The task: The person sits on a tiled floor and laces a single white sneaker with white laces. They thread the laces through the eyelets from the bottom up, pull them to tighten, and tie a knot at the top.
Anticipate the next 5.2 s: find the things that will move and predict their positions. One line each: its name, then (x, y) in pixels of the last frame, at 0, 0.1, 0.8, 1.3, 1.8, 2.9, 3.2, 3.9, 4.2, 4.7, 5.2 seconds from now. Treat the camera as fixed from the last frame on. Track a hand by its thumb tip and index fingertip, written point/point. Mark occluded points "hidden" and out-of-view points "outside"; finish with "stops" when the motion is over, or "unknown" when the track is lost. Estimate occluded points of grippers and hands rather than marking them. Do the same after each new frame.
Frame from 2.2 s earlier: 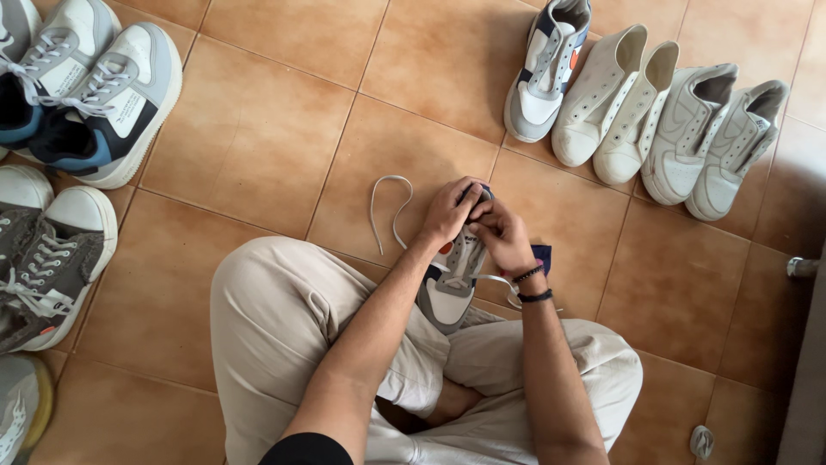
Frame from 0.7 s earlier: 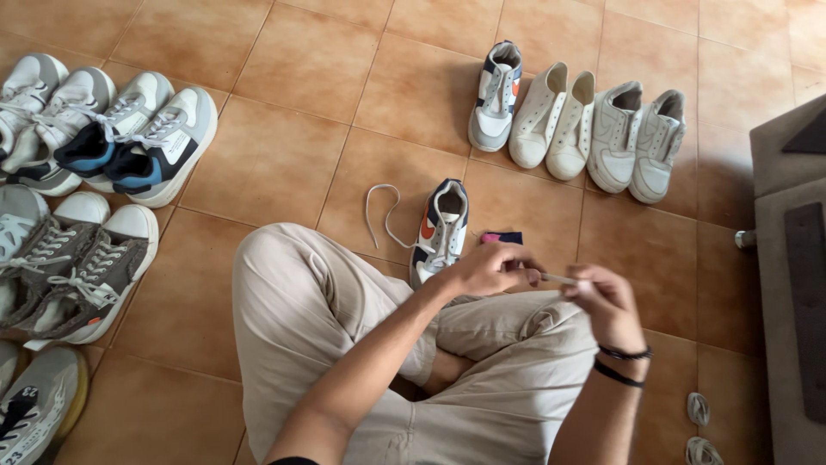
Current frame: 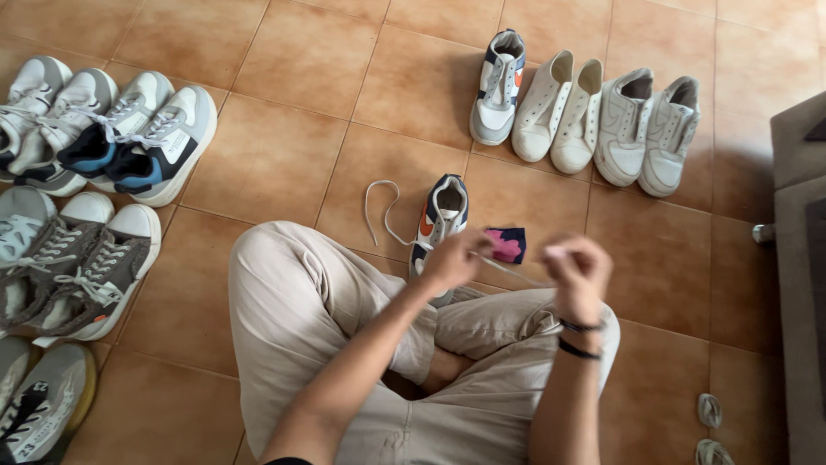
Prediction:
white and grey sneaker with navy and orange panels: (440, 234) (440, 234) (438, 236) (440, 236) (439, 239) (428, 242) (426, 242) (416, 242) (416, 246) (419, 243) (425, 241)
white shoelace: (497, 266) (465, 254) (437, 242) (435, 238) (434, 240) (434, 250) (430, 249) (381, 233) (373, 216) stops
left hand: (488, 252)/(495, 246) (451, 235)/(450, 229) (434, 241)/(425, 237) (432, 242)/(426, 239) (429, 242)/(424, 242) (425, 241)/(412, 237) (424, 238)/(412, 234) (316, 181)/(313, 170) (415, 252)/(405, 240) (407, 250)/(400, 245) (402, 226)/(392, 222)
right hand: (551, 251)/(556, 254) (498, 240)/(498, 237) (447, 243)/(448, 239) (438, 243)/(440, 240) (438, 244)/(442, 240) (472, 257)/(474, 245) (458, 260)/(459, 248) (445, 229)/(435, 219) (427, 223)/(423, 220) (432, 218)/(432, 216) (436, 218)/(447, 224)

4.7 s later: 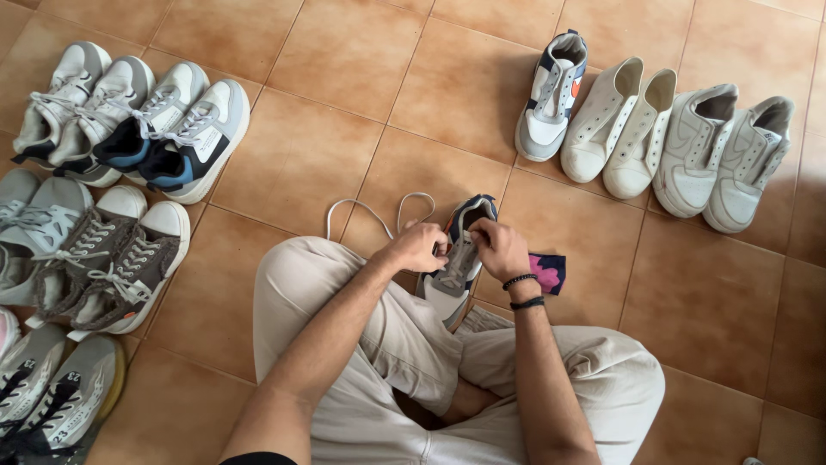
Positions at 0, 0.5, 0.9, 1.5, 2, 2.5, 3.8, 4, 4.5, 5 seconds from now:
white and grey sneaker with navy and orange panels: (457, 261) (464, 260) (485, 257) (486, 254) (489, 266) stops
white shoelace: (404, 232) (404, 232) (404, 232) (404, 232) (404, 232) (478, 278) (452, 321) (445, 294) (490, 282) (489, 280)
left hand: (444, 263)/(436, 258) (440, 240)/(430, 235) (487, 309)/(448, 253) (493, 294)/(456, 254) (474, 272)/(472, 257) (478, 267)/(471, 262) (387, 231)/(379, 201) (356, 221)/(344, 178) (499, 264)/(504, 261) (490, 266)/(493, 260)
right hand: (474, 235)/(473, 232) (478, 235)/(489, 242) (499, 234)/(498, 237) (498, 223)/(501, 226) (526, 238)/(525, 235) (519, 268)/(519, 261) (521, 262)/(524, 253) (506, 258)/(521, 249) (503, 266)/(524, 250) (515, 273)/(527, 251)

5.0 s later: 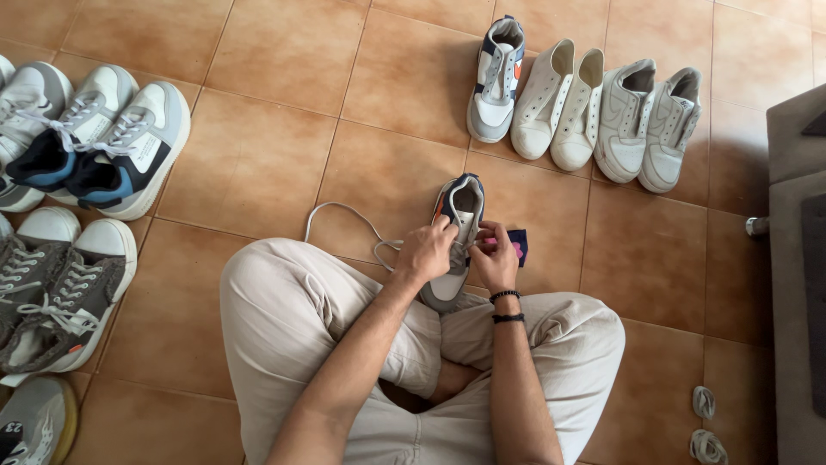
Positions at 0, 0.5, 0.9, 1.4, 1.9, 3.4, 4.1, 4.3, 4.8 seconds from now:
right hand: (473, 248)/(482, 226) (473, 246)/(482, 226) (473, 245)/(482, 226) (473, 248)/(480, 245) (489, 253)/(497, 251) (464, 249)/(475, 245) (462, 250)/(474, 251) (468, 250)/(477, 252) (461, 250)/(474, 247)

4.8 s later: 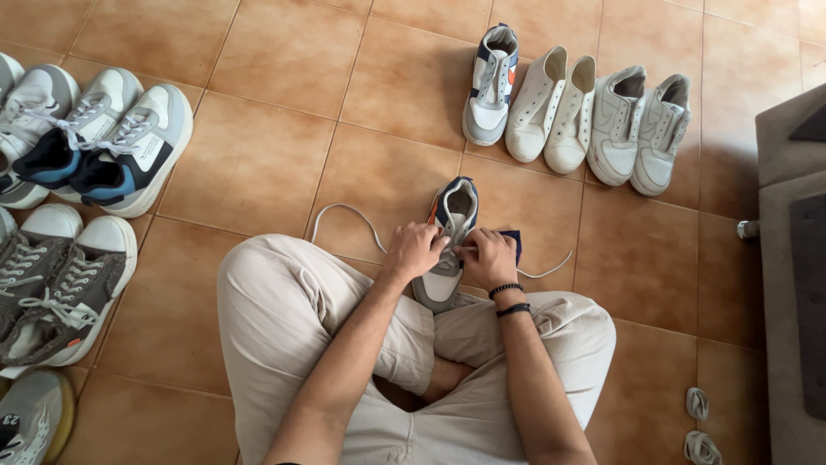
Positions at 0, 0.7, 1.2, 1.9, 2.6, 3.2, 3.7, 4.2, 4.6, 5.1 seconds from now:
white shoelace: (448, 253) (446, 250) (446, 251) (446, 253) (446, 253) (457, 245) (452, 252) (485, 264) (551, 294) (586, 285)
left hand: (446, 239)/(436, 237) (435, 243)/(426, 242) (423, 241)/(421, 239) (463, 183)/(471, 175) (452, 169)/(464, 173) (436, 186)/(429, 186) (444, 246)/(436, 246) (435, 254)/(437, 262) (578, 321)/(566, 314) (589, 318)/(586, 290)
right hand: (457, 250)/(470, 246) (462, 247)/(471, 248) (477, 245)/(479, 240) (457, 220)/(454, 218) (456, 211)/(454, 200) (481, 211)/(483, 213) (486, 251)/(485, 252) (608, 280)/(595, 286) (596, 314)/(581, 316) (601, 305)/(630, 296)

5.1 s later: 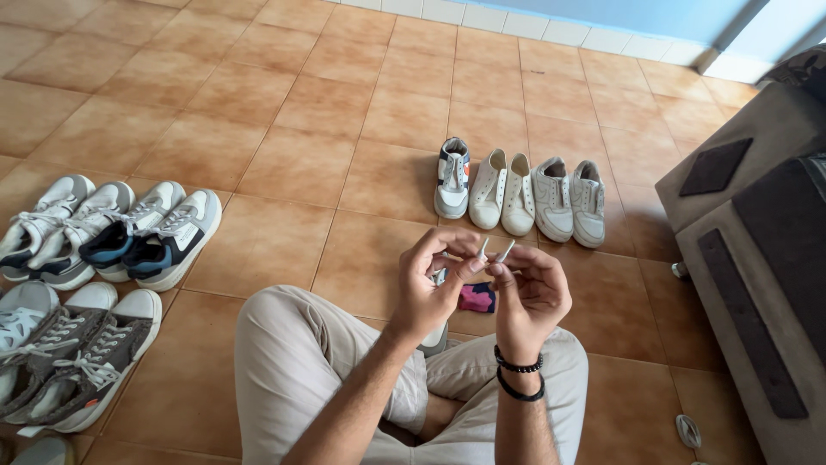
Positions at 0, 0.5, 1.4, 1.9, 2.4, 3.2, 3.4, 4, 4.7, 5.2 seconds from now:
white and grey sneaker with navy and orange panels: (438, 297) (438, 297) (421, 297) (420, 294) (420, 292) (420, 297) (420, 294) (418, 293) (415, 294) (408, 293)
white shoelace: (490, 257) (485, 258) (422, 300) (420, 304) (418, 297) (419, 300) (419, 297) (390, 283) (413, 306) (403, 291)
left hand: (480, 259)/(476, 242) (477, 252)/(476, 249) (424, 298)/(410, 288) (417, 298)/(410, 292) (415, 295)/(409, 291) (413, 291)/(408, 291) (412, 288)/(408, 288) (307, 256)/(304, 252) (411, 287)/(406, 286) (394, 278)/(385, 280)
right hand: (498, 263)/(512, 252) (489, 258)/(495, 255) (434, 294)/(434, 288) (429, 294)/(427, 290) (424, 289)/(421, 286) (423, 294)/(423, 290) (420, 293)/(426, 290) (435, 295)/(435, 284) (427, 301)/(419, 284) (429, 287)/(419, 271)

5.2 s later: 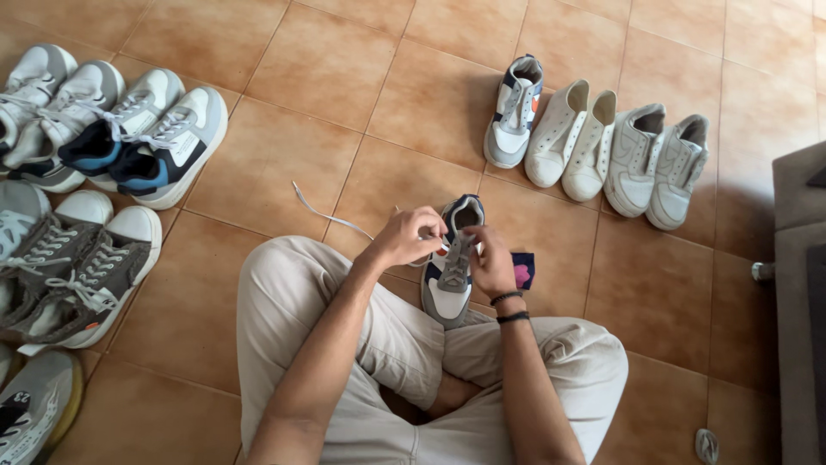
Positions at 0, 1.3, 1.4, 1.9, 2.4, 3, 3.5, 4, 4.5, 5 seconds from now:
white shoelace: (444, 252) (444, 265) (450, 269) (414, 243) (446, 260) (456, 264) (463, 267) (464, 272) stops
left hand: (437, 240)/(426, 241) (447, 263)/(443, 267) (451, 262)/(448, 267) (421, 228)/(427, 227) (453, 240)/(457, 235) (454, 257)/(462, 254) stops
right hand: (476, 253)/(468, 233) (449, 274)/(454, 260) (447, 268)/(453, 259) (406, 262)/(415, 263) (480, 249)/(486, 241) (475, 260)/(479, 247) (480, 262)/(486, 250) (474, 271)/(481, 263) (468, 271)/(476, 265) (493, 279)/(501, 279)

